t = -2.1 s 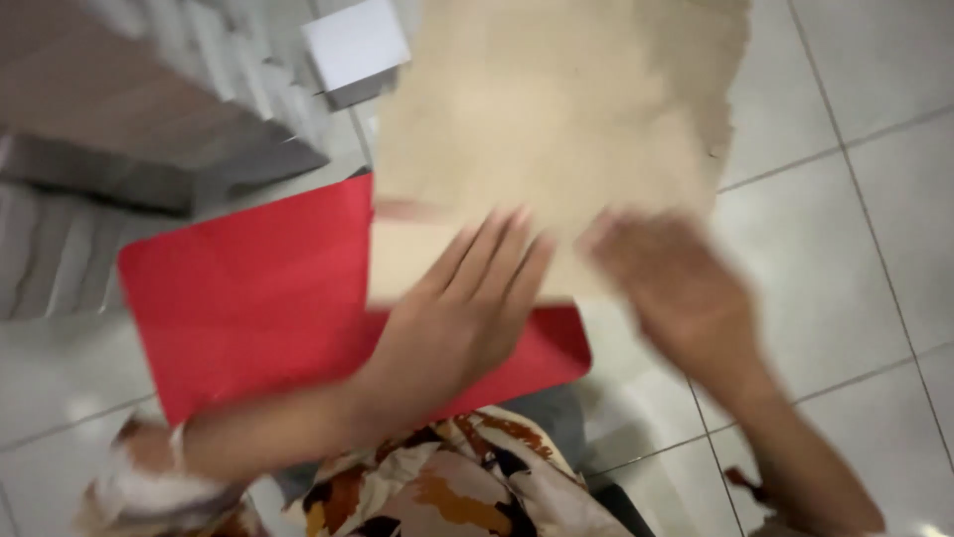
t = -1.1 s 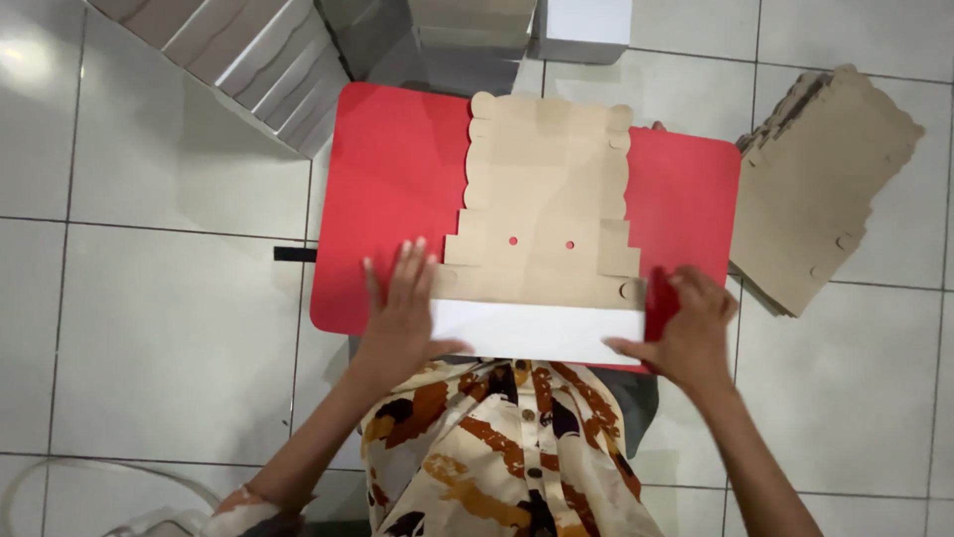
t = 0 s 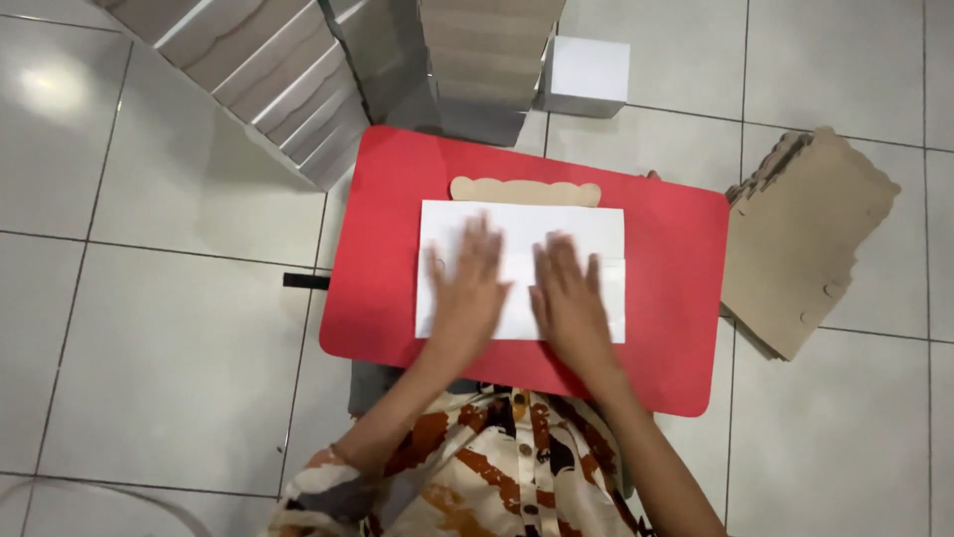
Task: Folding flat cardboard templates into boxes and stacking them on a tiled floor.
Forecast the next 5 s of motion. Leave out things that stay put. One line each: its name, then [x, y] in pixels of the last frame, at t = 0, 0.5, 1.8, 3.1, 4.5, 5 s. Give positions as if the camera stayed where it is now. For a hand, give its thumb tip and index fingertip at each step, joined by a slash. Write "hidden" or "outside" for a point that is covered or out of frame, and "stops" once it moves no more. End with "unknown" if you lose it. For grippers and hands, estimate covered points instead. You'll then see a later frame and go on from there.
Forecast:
white and brown cardboard box template: [520, 265] [519, 262] [530, 267] [501, 277] [521, 276] [512, 292]
left hand: [511, 280]/[501, 231] [531, 272]/[523, 220] [520, 193]/[536, 191] [581, 337]/[582, 332] [584, 356]/[605, 303] [428, 462]/[466, 368]
right hand: [528, 292]/[531, 248] [527, 268]/[522, 226] [608, 232]/[634, 194] [599, 345]/[612, 352] [591, 321]/[669, 278] [600, 322]/[677, 287]

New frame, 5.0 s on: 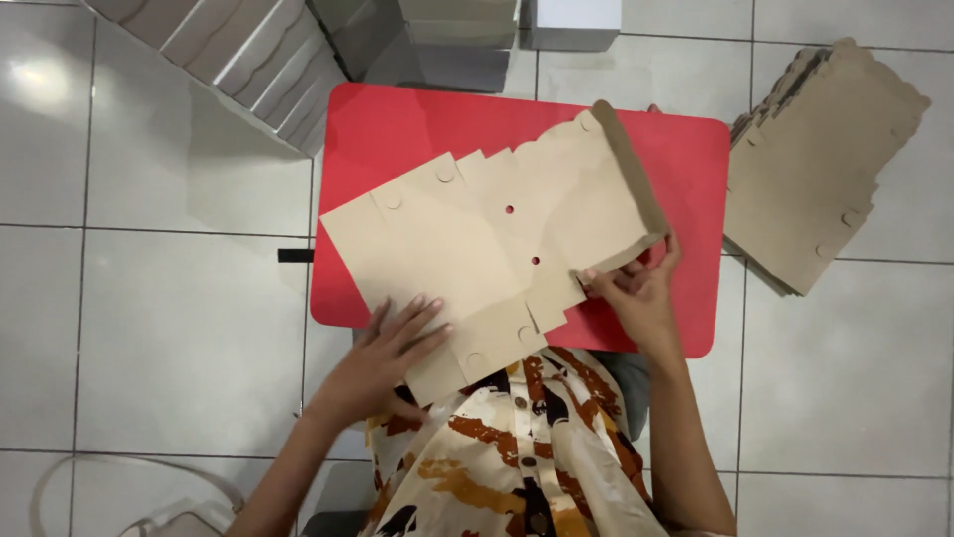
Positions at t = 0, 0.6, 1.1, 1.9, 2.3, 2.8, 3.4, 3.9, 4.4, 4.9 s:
white and brown cardboard box template: [499, 251] [484, 220] [453, 200] [436, 184] [439, 198] [445, 215] [454, 213] [460, 204] [448, 200] [439, 206]
left hand: [428, 423]/[456, 330] [462, 317]/[467, 290] [493, 329]/[484, 282] [480, 239]/[465, 245] [470, 250]/[472, 252] [471, 249]/[491, 234] [517, 264]/[504, 229] [515, 261]/[508, 227] [502, 261]/[509, 227] [515, 267]/[495, 243]
right hand: [592, 275]/[674, 231] [542, 313]/[629, 222] [516, 296]/[575, 227] [532, 305]/[535, 299] [578, 292]/[585, 293] [542, 266]/[548, 277] [541, 252]/[540, 259] [535, 254]/[534, 259] [537, 251]/[537, 255] [530, 252]/[526, 257]

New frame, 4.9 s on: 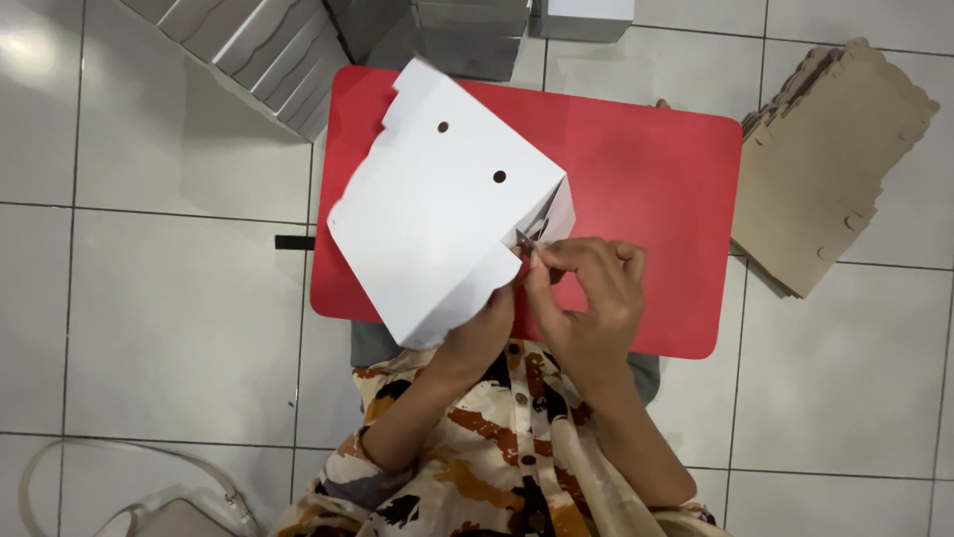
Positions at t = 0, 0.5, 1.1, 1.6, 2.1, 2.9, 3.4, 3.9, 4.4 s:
white and brown cardboard box template: [447, 197] [436, 204] [454, 181] [470, 178] [449, 224] [447, 205] [459, 196] [473, 210] [468, 213]
left hand: [521, 262]/[502, 236] [518, 257]/[495, 230] [453, 245]/[436, 227] [449, 239]/[434, 221] [450, 230]/[438, 216] [515, 247]/[501, 235] [486, 236]/[477, 201] [541, 306]/[510, 239] [486, 260]/[489, 251]
right hand: [542, 248]/[538, 254] [533, 257]/[533, 259] [515, 245]/[561, 236] [535, 247]/[590, 221] [541, 259]/[557, 251] [534, 254]/[535, 251] [523, 331]/[634, 222] [549, 297]/[588, 245] [587, 272]/[574, 243]

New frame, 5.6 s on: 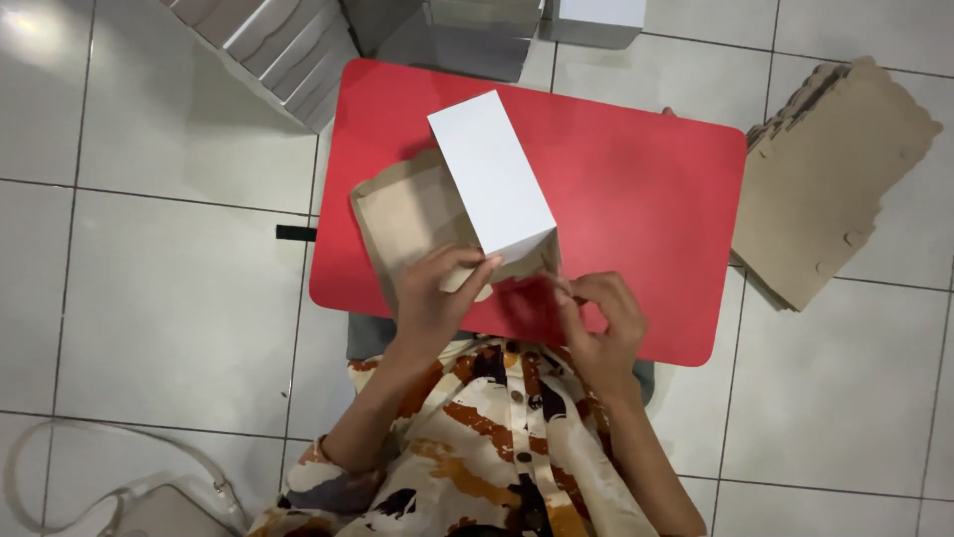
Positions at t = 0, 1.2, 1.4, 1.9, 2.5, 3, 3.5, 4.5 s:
white and brown cardboard box template: [465, 201] [462, 218] [464, 215] [451, 224] [451, 231] [466, 214] [468, 193] [607, 205]
left hand: [501, 266]/[489, 260] [496, 305]/[516, 258] [505, 292]/[506, 262] [500, 267]/[493, 255] [511, 278]/[509, 270] [531, 296]/[523, 280] [505, 267]/[505, 264] [659, 332]/[651, 351]
right hand: [562, 285]/[564, 287] [499, 278]/[551, 263] [510, 277]/[553, 260] [528, 270]/[530, 269] [525, 277]/[524, 276] [523, 278]/[526, 273] [593, 262]/[595, 251] [574, 336]/[619, 264]

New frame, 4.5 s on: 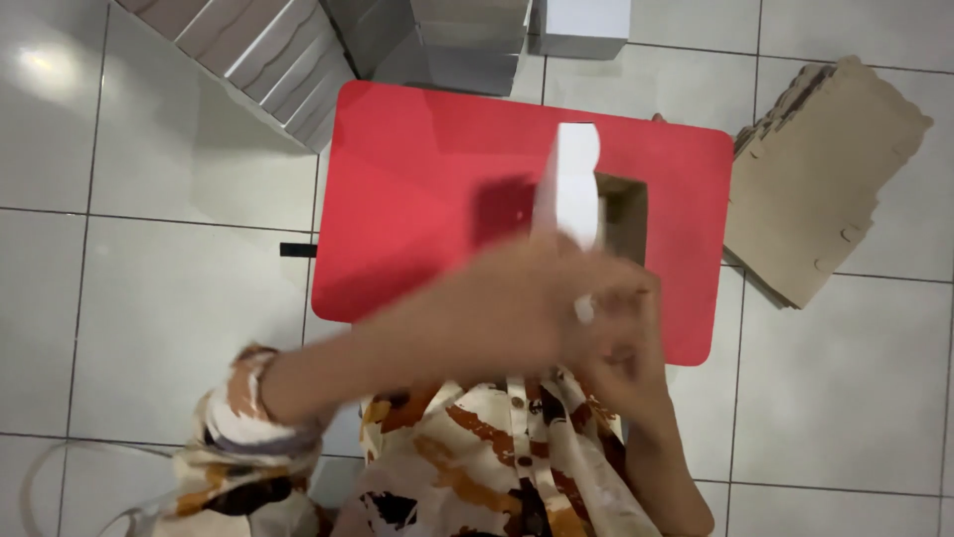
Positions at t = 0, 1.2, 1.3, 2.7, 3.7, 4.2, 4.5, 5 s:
white and brown cardboard box template: [587, 209] [525, 238] [525, 239] [542, 218] [536, 220] [529, 224] [516, 208] [506, 205]
left hand: [642, 329]/[637, 348] [557, 305]/[593, 279] [567, 315]/[594, 275] [533, 306]/[516, 215] [483, 302]/[520, 249] [477, 319]/[515, 259] [474, 304]/[496, 220] [466, 309]/[483, 217]
right hand: [563, 337]/[603, 265] [617, 284]/[620, 291] [614, 283]/[620, 289] [550, 299]/[544, 287] [524, 328]/[584, 214] [511, 306]/[550, 220] [504, 293]/[528, 241] [513, 265]/[507, 233]

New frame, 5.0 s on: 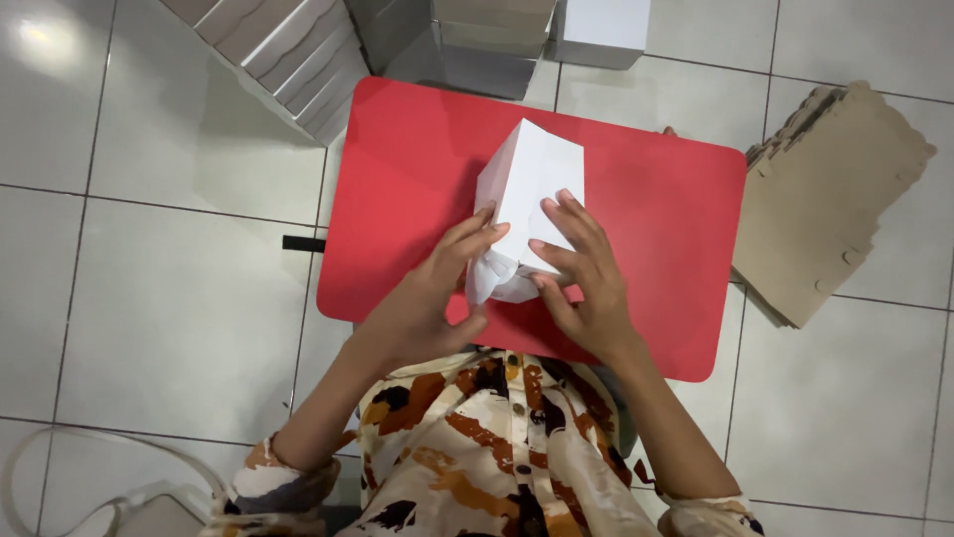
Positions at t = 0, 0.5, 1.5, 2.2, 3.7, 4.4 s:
white and brown cardboard box template: [529, 212] [532, 210] [515, 211] [546, 206] outside outside
left hand: [481, 313]/[507, 223] [485, 307]/[515, 225] [477, 279]/[474, 214] [496, 207]/[489, 162] [573, 13]/outside outside
right hand: [531, 273]/[528, 240] [535, 269]/[532, 244] [614, 229]/[650, 187] [605, 184]/[627, 144] outside outside

